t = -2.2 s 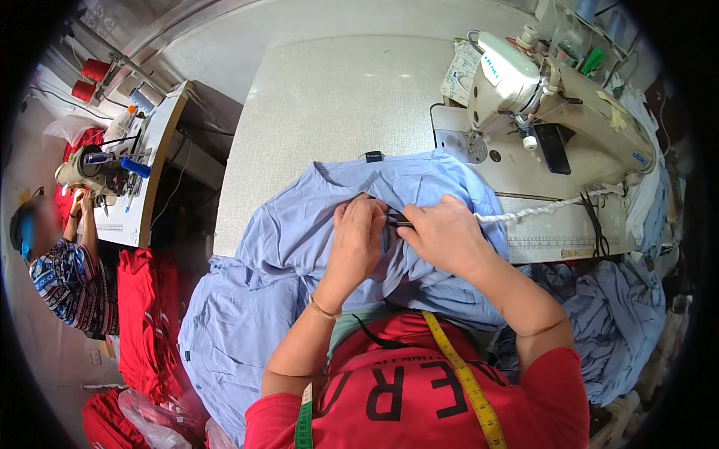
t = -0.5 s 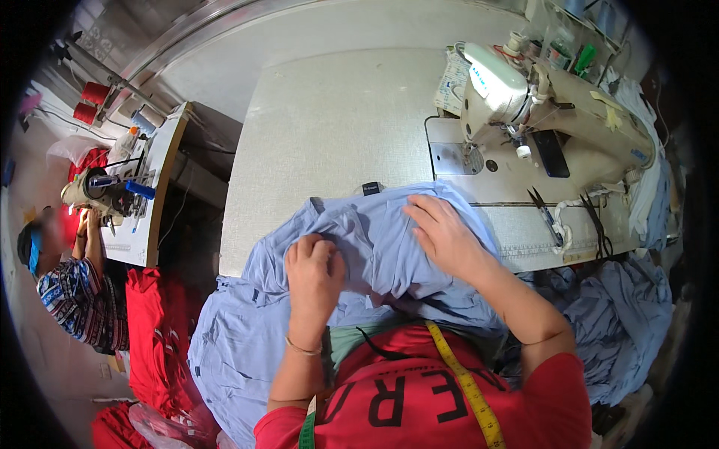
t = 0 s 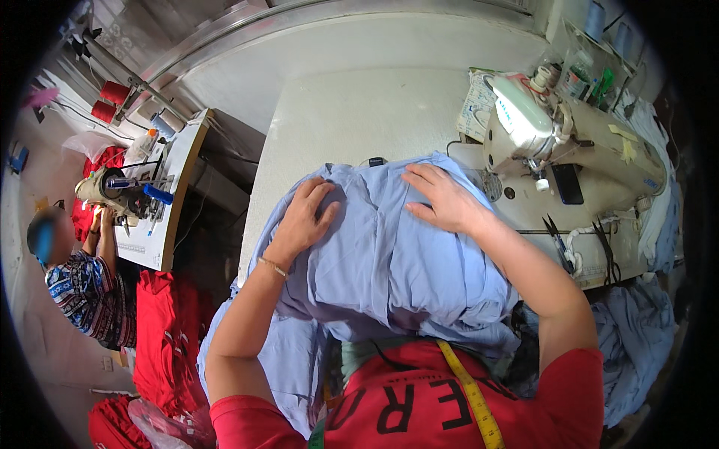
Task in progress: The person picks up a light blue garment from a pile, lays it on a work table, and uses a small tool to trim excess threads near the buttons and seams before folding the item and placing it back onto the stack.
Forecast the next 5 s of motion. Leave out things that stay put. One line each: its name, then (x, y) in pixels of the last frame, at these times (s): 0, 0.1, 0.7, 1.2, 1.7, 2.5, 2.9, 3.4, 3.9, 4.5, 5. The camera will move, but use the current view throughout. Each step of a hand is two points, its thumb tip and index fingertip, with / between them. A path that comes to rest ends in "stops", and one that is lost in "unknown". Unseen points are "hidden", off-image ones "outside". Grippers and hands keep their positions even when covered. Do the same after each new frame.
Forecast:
left hand: (332, 209)/(332, 189) (339, 199)/(334, 181) (385, 263)/(385, 239) (393, 267)/(389, 238) (397, 271)/(390, 241) (395, 270)/(387, 246) (337, 204)/(334, 193) (348, 201)/(349, 188) (345, 202)/(349, 187) (354, 205)/(355, 185) (369, 221)/(360, 188)
right hand: (414, 207)/(408, 177) (412, 198)/(406, 169) (397, 212)/(395, 202) (391, 211)/(395, 198) (390, 185)/(386, 176) (386, 171)/(384, 170) (391, 171)/(386, 165) (389, 179)/(385, 174) (381, 175)/(380, 173) stops

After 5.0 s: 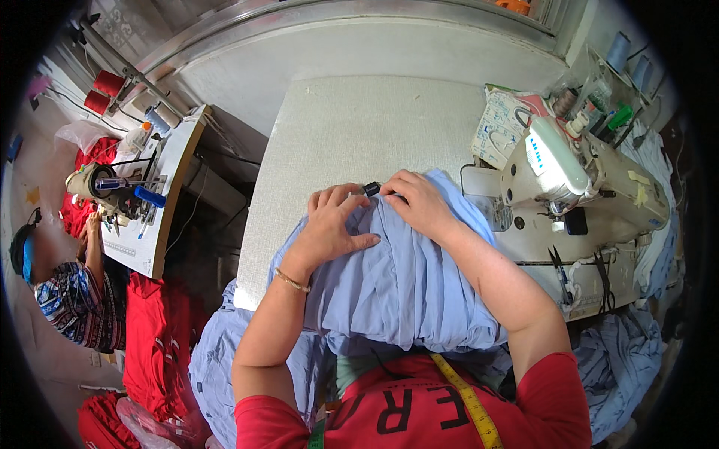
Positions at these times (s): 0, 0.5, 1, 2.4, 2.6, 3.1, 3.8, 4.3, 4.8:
light blue shirt: (388, 265) (389, 266) (385, 267) (276, 394) (346, 226) (360, 230) (363, 234) (362, 238) (353, 241)
left hand: (374, 243)/(366, 207) (333, 205)/(338, 187) (308, 223)/(298, 208) unknown
right hand: (391, 197)/(387, 192) (395, 191)/(386, 187) (406, 184)/(404, 176) unknown

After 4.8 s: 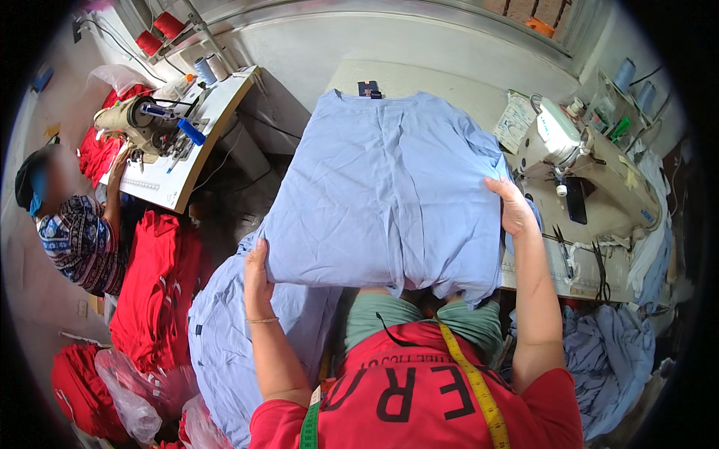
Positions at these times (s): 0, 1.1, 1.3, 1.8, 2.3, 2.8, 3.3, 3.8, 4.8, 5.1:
light blue shirt: (388, 193) (145, 290) (132, 303) (265, 337) (260, 343) (265, 332) stops
right hand: (482, 184)/(478, 178) (200, 53)/(202, 60) (222, 184)/(222, 176) (334, 263)/(328, 267) (321, 366)/(308, 370) (323, 366)/(311, 369) (321, 371)/(294, 370) (327, 369)/(306, 371) (332, 374)/(309, 375) (333, 374)/(310, 376)

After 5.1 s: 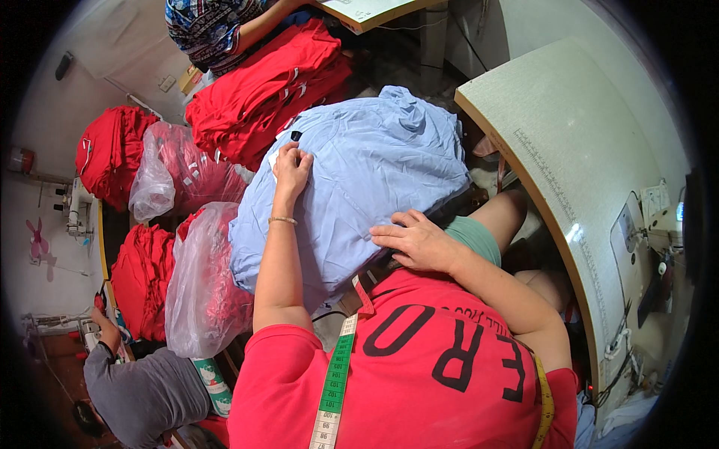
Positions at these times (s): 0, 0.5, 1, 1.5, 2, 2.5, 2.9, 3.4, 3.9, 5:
light blue shirt with yellow sticker: hidden hidden hidden hidden outside outside hidden (616, 338) (633, 221) (609, 211)
left hand: (310, 158)/(304, 157) (321, 166)/(317, 150) (324, 165)/(312, 151) (352, 172)/(347, 152) (548, 173)/(554, 160) (583, 237)/(595, 229) (588, 252)/(601, 243) (583, 272)/(607, 260) outside (549, 98)/(541, 91)
right hand: (397, 257)/(379, 241) (398, 257)/(378, 238) (398, 257)/(378, 239) (395, 264)/(375, 244) (574, 391)/(589, 388) outside unknown

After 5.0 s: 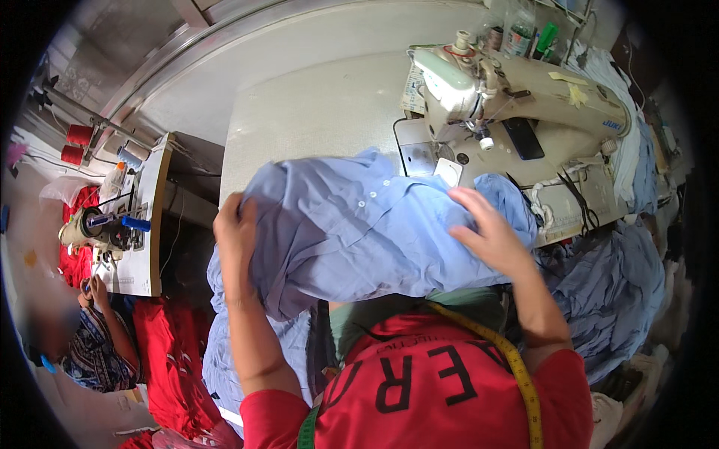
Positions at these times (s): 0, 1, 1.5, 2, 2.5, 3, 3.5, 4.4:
light blue shirt with yellow sticker: (371, 236) (345, 398) (396, 357) (366, 232) (387, 223) (346, 241) (337, 216) (321, 211)
left hand: (256, 207)/(251, 207) (138, 353)/(150, 327) (159, 291)/(139, 265) unknown
right hand: (454, 245)/(450, 200) (525, 330)/(496, 308) (629, 195)/(614, 139) unknown

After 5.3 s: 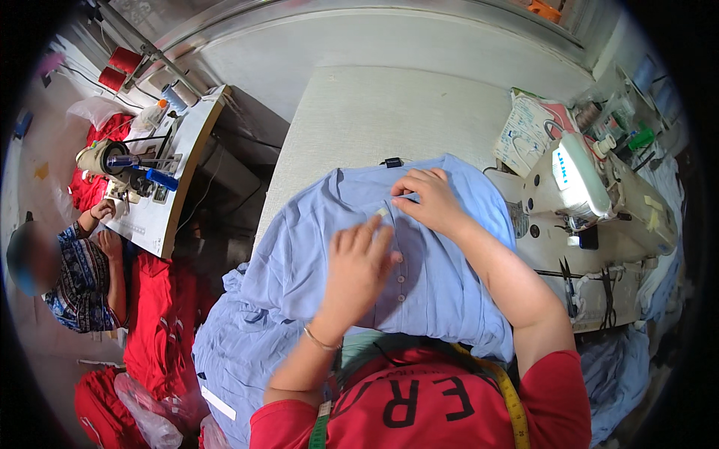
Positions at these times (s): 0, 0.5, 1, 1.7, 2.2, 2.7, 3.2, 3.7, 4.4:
left hand: (390, 255)/(387, 229) (371, 209)/(368, 197) (378, 206)/(378, 187) (381, 206)/(377, 179) (374, 203)/(374, 178) (375, 207)/(376, 177) (376, 209)/(377, 176) (374, 208)/(376, 179) (409, 295)/(399, 265)

